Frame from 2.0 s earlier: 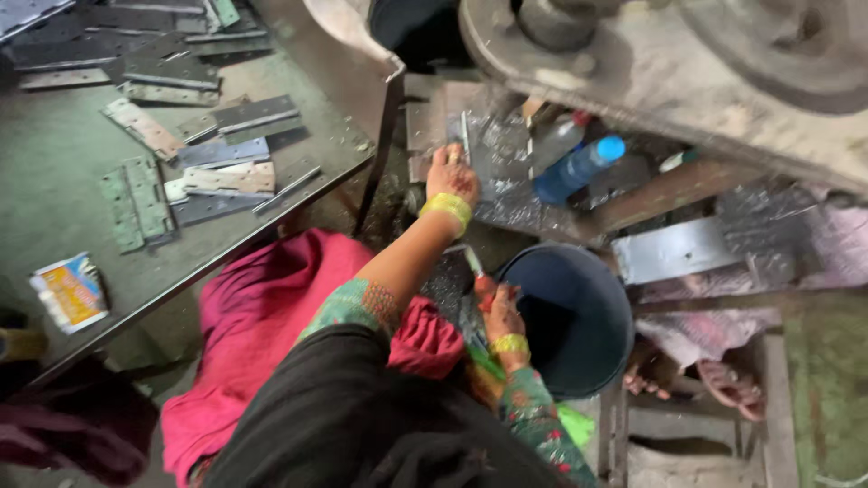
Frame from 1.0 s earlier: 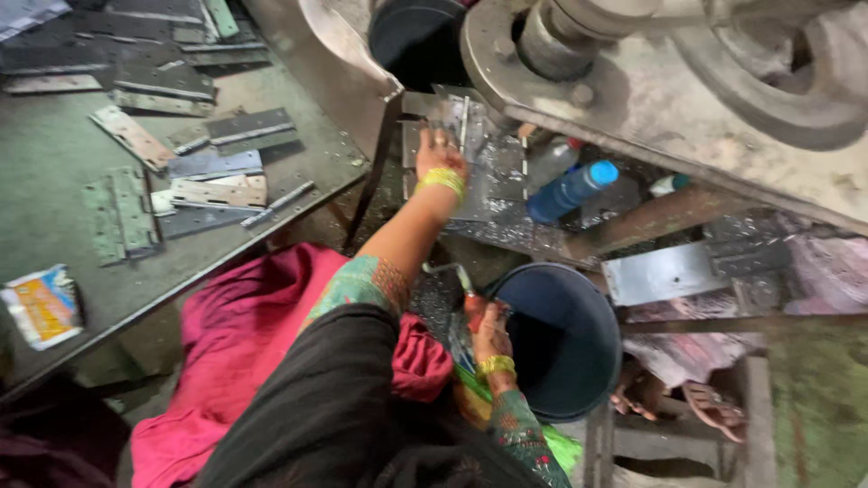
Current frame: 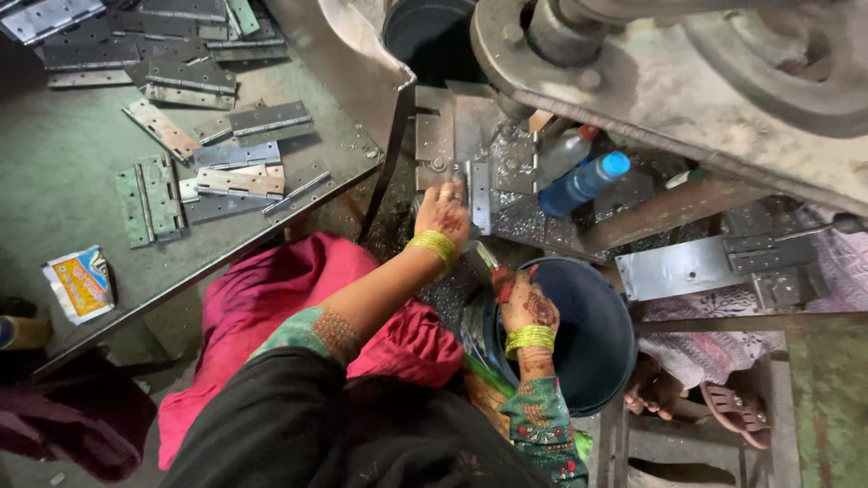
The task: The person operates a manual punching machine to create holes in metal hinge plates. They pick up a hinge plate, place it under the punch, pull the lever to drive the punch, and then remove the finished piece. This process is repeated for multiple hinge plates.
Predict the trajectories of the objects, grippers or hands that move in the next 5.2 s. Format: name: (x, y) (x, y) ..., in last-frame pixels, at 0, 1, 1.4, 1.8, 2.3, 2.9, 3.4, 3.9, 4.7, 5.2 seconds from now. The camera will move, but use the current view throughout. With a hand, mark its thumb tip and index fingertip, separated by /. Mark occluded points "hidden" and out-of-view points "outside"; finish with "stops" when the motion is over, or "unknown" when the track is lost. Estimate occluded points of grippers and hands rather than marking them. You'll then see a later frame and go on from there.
bent metal lever with red handle: (488, 258) (481, 267) (477, 273) (479, 277) (477, 274) (486, 254) (471, 269) stops
steel hinge: (472, 197) (468, 161) (469, 151) (475, 141) (468, 118) (458, 116) stops
copper-tinted steel hinge: (241, 182) (241, 182) (241, 182) (241, 182) (241, 182) (251, 186) (371, 232) (455, 237) (464, 169) (464, 151)
left hand: (467, 207)/(462, 201) (468, 196)/(461, 195) (473, 181)/(466, 179) (474, 174)/(473, 151) (475, 161)/(471, 143) (265, 181)/(263, 182) (371, 220)/(366, 196) (451, 219)/(452, 206) (461, 194)/(455, 179) (472, 193)/(461, 184)
right hand: (497, 295)/(515, 277) (487, 315)/(508, 291) (498, 309)/(515, 289) (495, 314)/(514, 293) (487, 316)/(506, 296) (499, 307)/(521, 291) (420, 272)/(433, 241) (482, 263)/(475, 254) (487, 306)/(502, 285) (483, 304)/(498, 290)

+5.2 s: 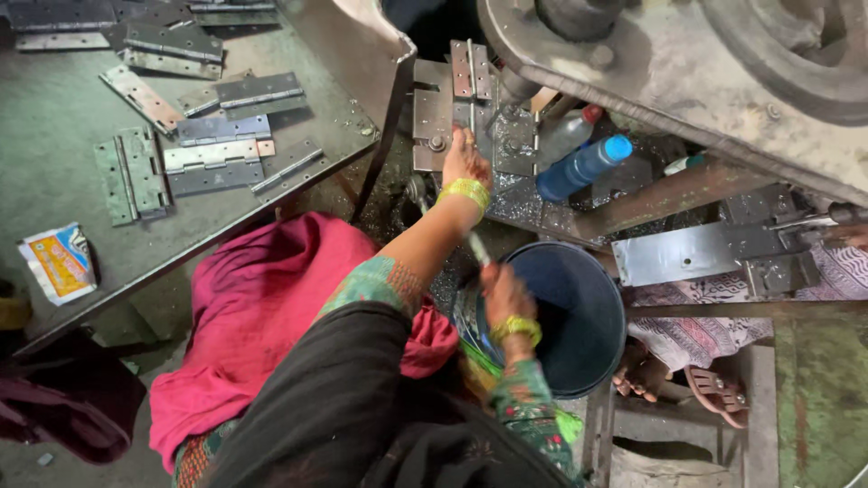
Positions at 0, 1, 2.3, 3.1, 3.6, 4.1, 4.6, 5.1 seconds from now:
copper-tinted steel hinge: (472, 129) (478, 96) (479, 146) (477, 118) (477, 102) (471, 87) stops
dark grey steel hinge: (260, 94) (260, 94) (260, 94) (260, 94) (260, 94) (260, 94) (283, 97) (427, 160)
left hand: (475, 173)/(465, 164) (475, 130)/(466, 120) (476, 191)/(471, 187) (480, 165)/(471, 164) (473, 138)/(467, 132) (425, 164)/(428, 157) (266, 96)/(266, 94) (405, 159)/(420, 153)
right hand: (483, 285)/(498, 272) (483, 298)/(504, 267) (494, 290)/(508, 265) (489, 297)/(504, 272) (487, 296)/(500, 275) (493, 288)/(506, 267) (502, 292)/(515, 272) (490, 293)/(505, 269)

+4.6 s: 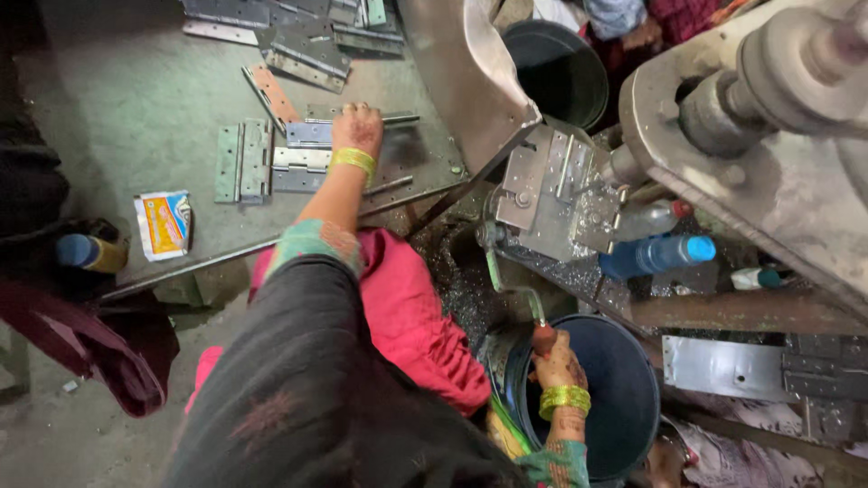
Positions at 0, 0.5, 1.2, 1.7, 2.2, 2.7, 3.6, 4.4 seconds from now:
bent metal lever with red handle: (533, 298) (527, 299) (518, 309) (523, 309) (520, 308) (518, 309) (543, 312) (533, 300)
dark grey steel hinge: (387, 119) (507, 211) (550, 207) (554, 191) (554, 189) (560, 174) (540, 261) (551, 208)
left hand: (370, 114)/(370, 111) (486, 204)/(500, 202) (537, 242)/(532, 236) (541, 227)/(534, 220) (543, 231)/(530, 226) (547, 213)/(541, 201) (542, 262)/(553, 249) (536, 238)/(525, 238)
right hand: (538, 354)/(556, 336) (525, 351)/(546, 331) (521, 344)/(551, 322) (524, 346)/(549, 328) (521, 345)/(553, 323) (512, 351)/(538, 329) (543, 336)/(561, 317) (531, 343)/(547, 332)

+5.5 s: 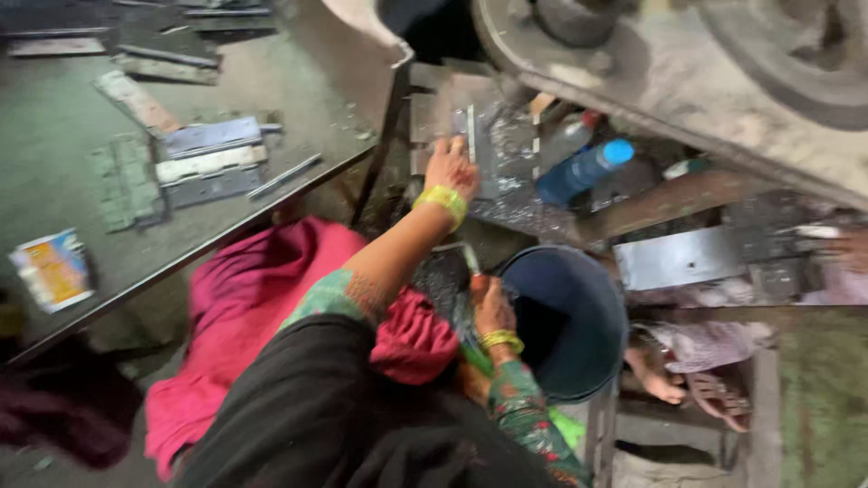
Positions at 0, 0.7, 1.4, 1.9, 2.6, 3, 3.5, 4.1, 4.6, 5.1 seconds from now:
bent metal lever with red handle: (471, 259) (479, 250) (479, 244) (478, 264) (478, 264) (477, 255) (486, 242) (471, 254) (472, 249) (466, 243)
dark grey steel hinge: (471, 133) (472, 103) stops
bluish steel hinge: (213, 137) (213, 137) (223, 132) (337, 128) (473, 220) (465, 164) (474, 159) (471, 155) (463, 159) (458, 157)
left hand: (469, 170)/(458, 178) (476, 150)/(469, 141) (215, 127)/(209, 109) (318, 130)/(319, 123) (458, 221)/(463, 210) (476, 185)/(470, 172) (474, 200)/(468, 181) (465, 193)/(465, 175) (458, 187)/(458, 168) (445, 190)/(450, 172)
right hand: (481, 296)/(499, 268) (483, 298)/(496, 280) (495, 294)/(510, 273) (460, 261)/(480, 237) (488, 245)/(494, 232) (481, 293)/(504, 279) (504, 280)/(520, 270) (471, 304)/(496, 286) (477, 291)/(493, 278) (478, 296)/(494, 278)

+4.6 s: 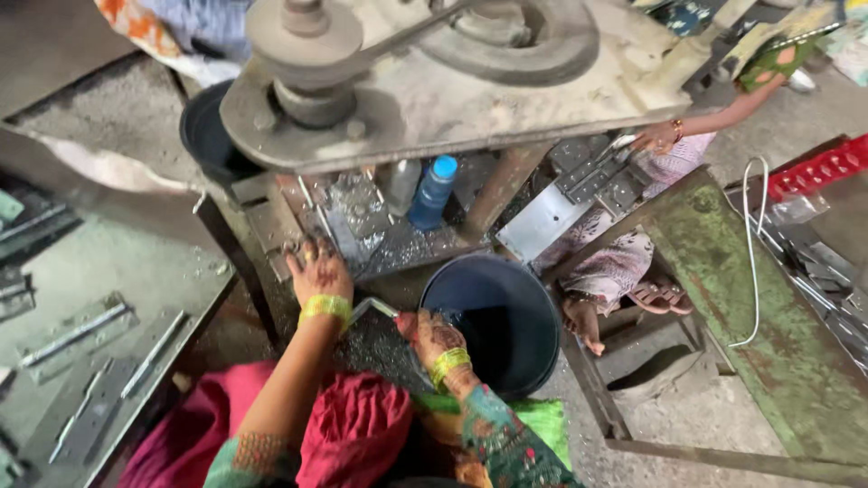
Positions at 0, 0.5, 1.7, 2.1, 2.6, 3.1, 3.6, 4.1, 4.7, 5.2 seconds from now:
bluish steel hinge: (325, 237) (322, 236) (331, 226) (329, 227) (321, 217) (306, 199) (294, 217) (323, 231) (310, 253) (302, 247)
left hand: (337, 261)/(330, 245) (330, 269)/(327, 250) (338, 256)/(334, 251) (337, 256)/(333, 248) (329, 240)/(317, 226) (318, 228)/(309, 214) (318, 253)/(297, 225) (332, 255)/(319, 220) (324, 282)/(299, 268) (324, 271)/(307, 249)
right hand: (411, 337)/(418, 317) (415, 341)/(420, 317) (414, 348)/(424, 320) (411, 347)/(426, 313) (413, 344)/(424, 318) (411, 352)/(421, 321) (395, 326)/(403, 325) (381, 323)/(384, 328) (390, 332)/(396, 314) (404, 324)/(400, 325)

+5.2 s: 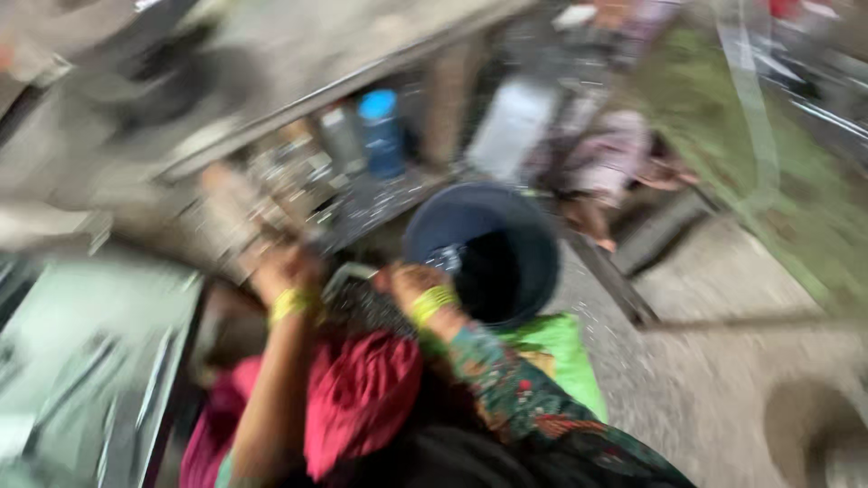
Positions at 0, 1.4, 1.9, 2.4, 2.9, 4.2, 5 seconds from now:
bent metal lever with red handle: (359, 272) (372, 262) (377, 267) (373, 246) (370, 252) (378, 254) (380, 265)
bluish steel hinge: (267, 230) (259, 190) (240, 175) (227, 167) (227, 167) (227, 167) hidden
silver and grey steel hinge: (105, 441) (105, 441) (105, 441) (105, 441) (98, 432) (266, 197) (258, 181)
left hand: (301, 248)/(276, 230) (284, 218)/(282, 218) (259, 192)/(241, 174) (171, 340)/(161, 343) (130, 435)/(98, 451) (308, 225)/(297, 223) (282, 207)/(265, 190)
right hand: (393, 279)/(390, 280) (414, 290)/(418, 269) (412, 300)/(416, 267) (419, 273)/(427, 248) (414, 282)/(422, 253) (416, 289)/(423, 266) (418, 299)/(424, 266)

